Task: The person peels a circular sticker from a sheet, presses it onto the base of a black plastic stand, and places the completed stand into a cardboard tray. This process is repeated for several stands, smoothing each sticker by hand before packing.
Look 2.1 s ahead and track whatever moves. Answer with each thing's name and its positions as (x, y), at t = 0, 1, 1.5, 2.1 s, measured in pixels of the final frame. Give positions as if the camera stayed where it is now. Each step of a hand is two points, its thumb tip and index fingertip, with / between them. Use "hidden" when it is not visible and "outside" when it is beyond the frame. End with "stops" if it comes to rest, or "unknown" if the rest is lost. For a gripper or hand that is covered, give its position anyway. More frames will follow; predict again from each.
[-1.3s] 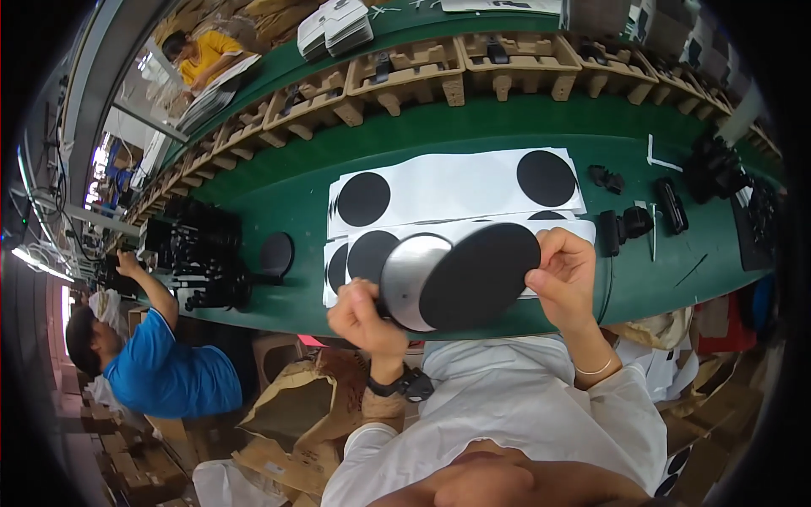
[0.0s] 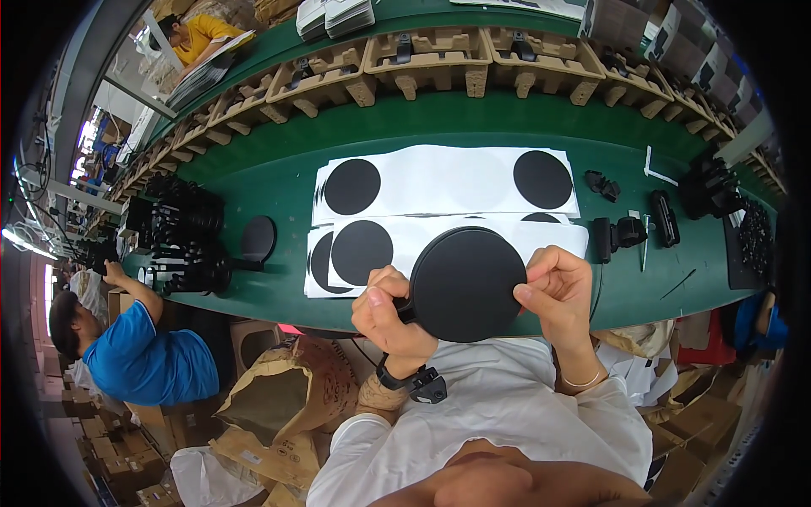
black plastic stand with round base: (461, 288) (435, 259) (444, 221) (599, 58)
black circular sticker: (468, 284) (439, 257) (457, 214) (599, 57)
left hand: (408, 282)/(387, 282) (348, 245)/(375, 255) (400, 240)/(433, 233) (242, 266)/(234, 256)
right hand: (519, 289)/(532, 282) (481, 295)/(485, 288) (516, 212)/(505, 196) (613, 48)/(613, 43)

